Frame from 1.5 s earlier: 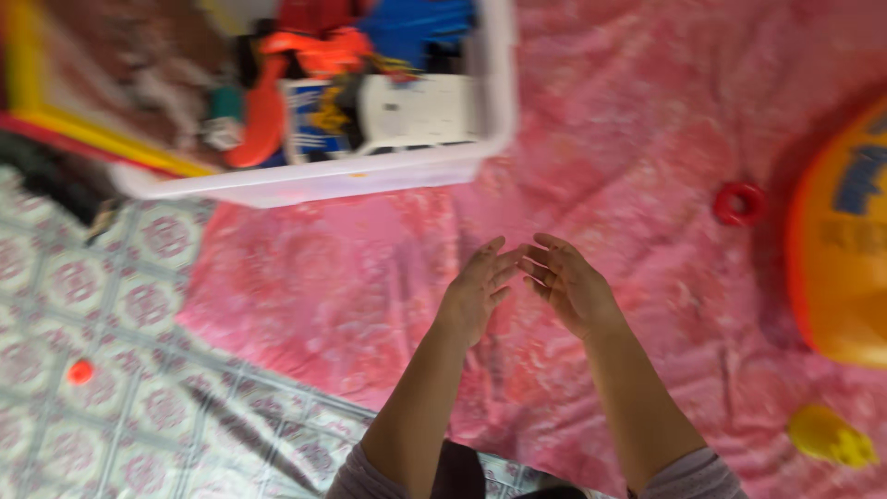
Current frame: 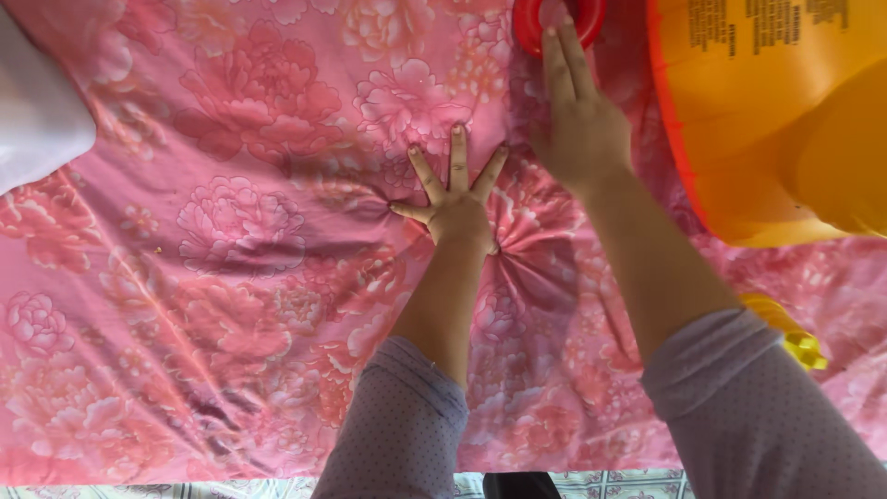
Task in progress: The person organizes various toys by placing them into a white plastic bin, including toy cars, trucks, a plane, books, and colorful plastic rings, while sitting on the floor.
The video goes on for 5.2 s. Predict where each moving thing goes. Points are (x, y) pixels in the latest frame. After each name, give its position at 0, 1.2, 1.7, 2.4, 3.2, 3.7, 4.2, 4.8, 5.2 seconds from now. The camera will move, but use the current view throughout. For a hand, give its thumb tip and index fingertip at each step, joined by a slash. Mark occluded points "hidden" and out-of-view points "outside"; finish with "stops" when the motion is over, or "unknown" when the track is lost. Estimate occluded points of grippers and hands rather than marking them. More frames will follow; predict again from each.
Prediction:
red plastic ring: (557, 17) (620, 293) (641, 356) outside outside hidden hidden hidden hidden
yellow plastic toy cup: (783, 333) (783, 333) (710, 355) hidden outside outside stops
white plastic bin: (35, 111) (35, 111) (35, 111) (35, 111) (35, 111) (35, 111) (35, 111) outside outside
left hand: (482, 242)/(503, 144) (604, 291)/(596, 290) (631, 365)/(634, 362) unknown
right hand: (541, 130)/(556, 40) (653, 327)/(680, 285) (672, 378)/(718, 340) unknown

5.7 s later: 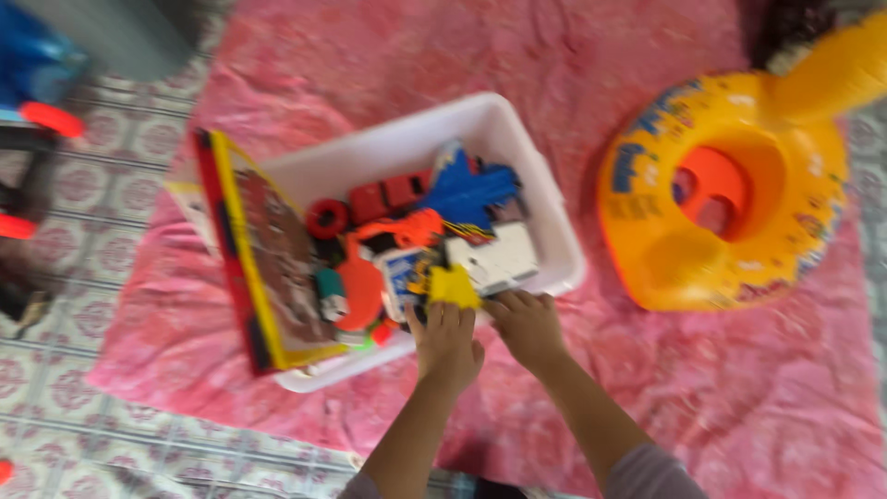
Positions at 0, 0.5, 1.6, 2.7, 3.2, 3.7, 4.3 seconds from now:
white plastic bin: (402, 243) (372, 221) stops
yellow inflatable swim float: (721, 191) (721, 191) (694, 280) (816, 382) (757, 356) stops
purple ball: (646, 195) (646, 195) (646, 195) (646, 195) (646, 195) (584, 266) (525, 298)
left hand: (473, 344)/(466, 315) (576, 350)/(576, 320) (631, 406)/(651, 346) (638, 343)/(653, 300) (591, 264)/(603, 230) (590, 263)/(603, 229) (543, 323)/(539, 293)
right hand: (493, 327)/(485, 306) (650, 280)/(677, 244) (741, 401)/(747, 390) (705, 343)/(721, 323) (624, 287)/(640, 251) (610, 266)/(621, 239) (580, 281)/(582, 255)

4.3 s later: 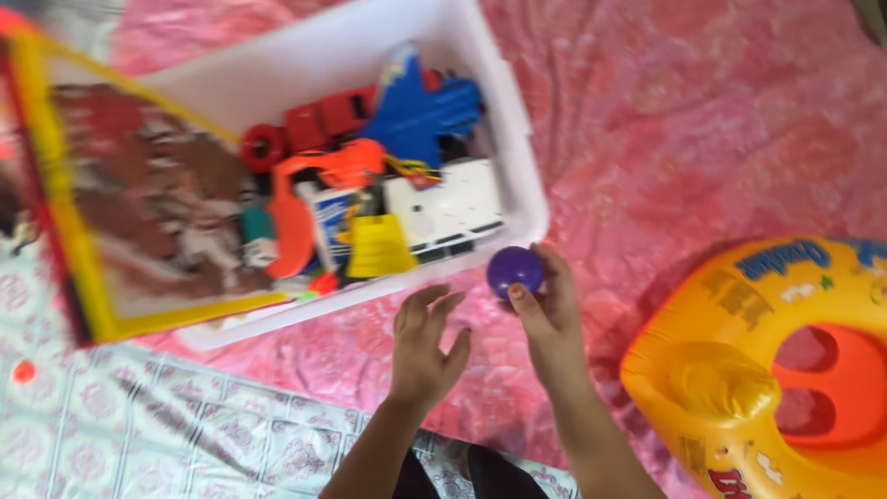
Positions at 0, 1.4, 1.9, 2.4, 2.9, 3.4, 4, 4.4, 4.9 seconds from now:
white plastic bin: (333, 173) (333, 173) (333, 173) (333, 173) (333, 173) (403, 190) (405, 216) (390, 230) (296, 285)
purple ball: (514, 273) hidden hidden hidden (322, 204) (322, 204) (322, 204) hidden hidden
left hand: (465, 330)/(461, 294) outside outside (69, 492)/(155, 451) (319, 356)/(372, 340) (334, 301)/(370, 286) (323, 310)/(359, 294) (310, 358)/(334, 327) (217, 480)/(238, 440)
right hand: (517, 284)/(533, 248) outside outside (143, 441)/(73, 457) (488, 352)/(426, 328) (495, 287)/(427, 272) (510, 291)/(431, 271) (501, 295)/(409, 291) (408, 332)/(307, 364)

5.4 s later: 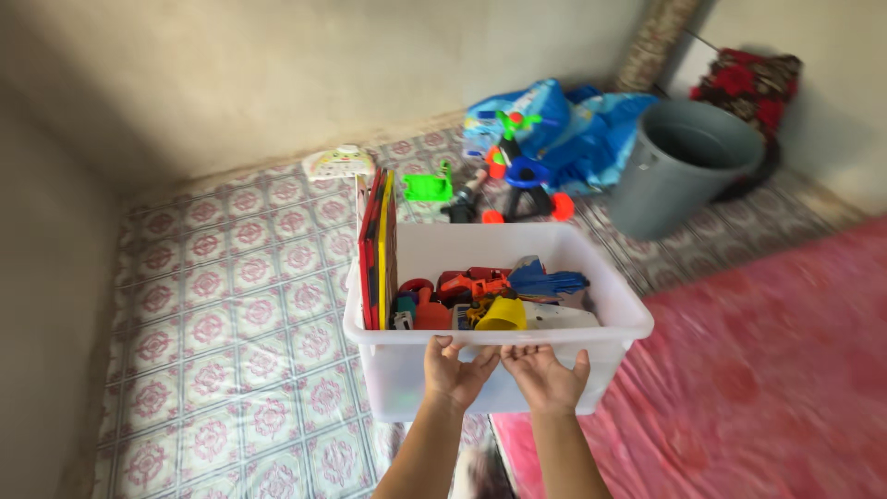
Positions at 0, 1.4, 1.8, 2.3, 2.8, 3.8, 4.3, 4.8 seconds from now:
white plastic bin: (496, 312) (425, 131) (420, 139) (418, 145) (412, 137) stops
toy tricycle with blue seat: (525, 173) (525, 173) (525, 173) (525, 173) (525, 173) (523, 161) (507, 154) (510, 144)
left hand: (448, 334)/(461, 337) (411, 169)/(415, 169) (411, 180)/(416, 175) (407, 176)/(414, 171) (403, 180)/(408, 176) (503, 168)/(498, 160) (505, 168)/(496, 158) (503, 153)/(502, 138)
right hand: (587, 349)/(537, 322) (473, 151)/(455, 151) (464, 161)/(448, 157) (460, 164)/(446, 162) (453, 158)/(440, 158) (523, 166)/(528, 154) (518, 162)/(535, 154) (526, 151)/(539, 149)

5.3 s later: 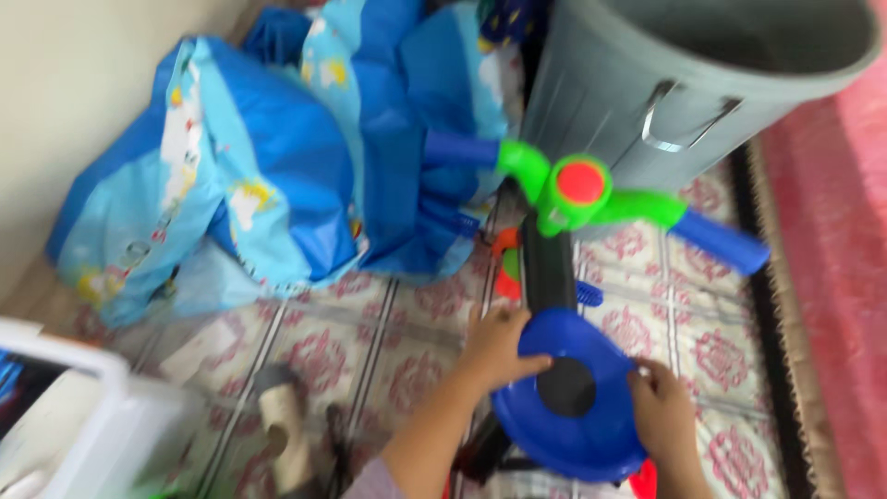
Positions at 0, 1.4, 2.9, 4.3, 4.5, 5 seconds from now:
white plastic bin: (76, 423) (76, 423) (76, 423) outside outside outside
clear plastic container: (198, 352) hidden outside outside stops
left hand: (547, 355)/(527, 305) outside outside outside outside outside
right hand: (632, 374)/(637, 361) outside outside outside outside outside

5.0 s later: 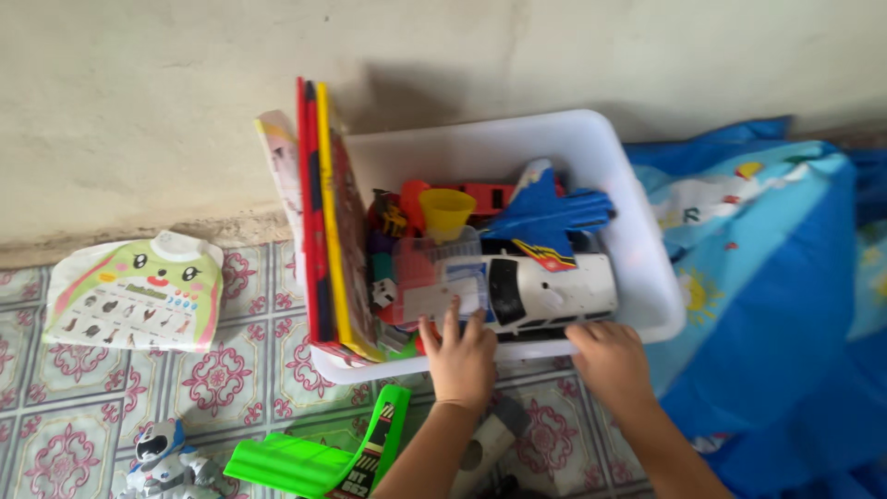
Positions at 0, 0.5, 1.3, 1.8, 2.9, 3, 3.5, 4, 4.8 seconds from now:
white plastic bin: (488, 247) (435, 166) stops
beige and grey toy tube: (485, 444) (485, 444) (510, 313) (449, 228) (407, 220) stops
green plastic toy ramp: (330, 460) (330, 460) (330, 460) (330, 460) (378, 350) (389, 325) (528, 160) (483, 140) (535, 149)
left hand: (486, 339)/(485, 334) (475, 360)/(479, 332) (468, 350)/(461, 295) (422, 309)/(405, 251) (378, 392)/(375, 342) (390, 368)/(384, 324) (496, 217)/(511, 175) (465, 196)/(473, 169) (406, 380)/(393, 356)
right hand: (577, 351)/(570, 334) (502, 385)/(497, 359) (538, 333)/(544, 291) (466, 251)/(469, 201) (420, 393)/(403, 353) (435, 377)/(418, 334) (564, 219)/(544, 190) (507, 189)/(491, 161) (432, 369)/(426, 339)

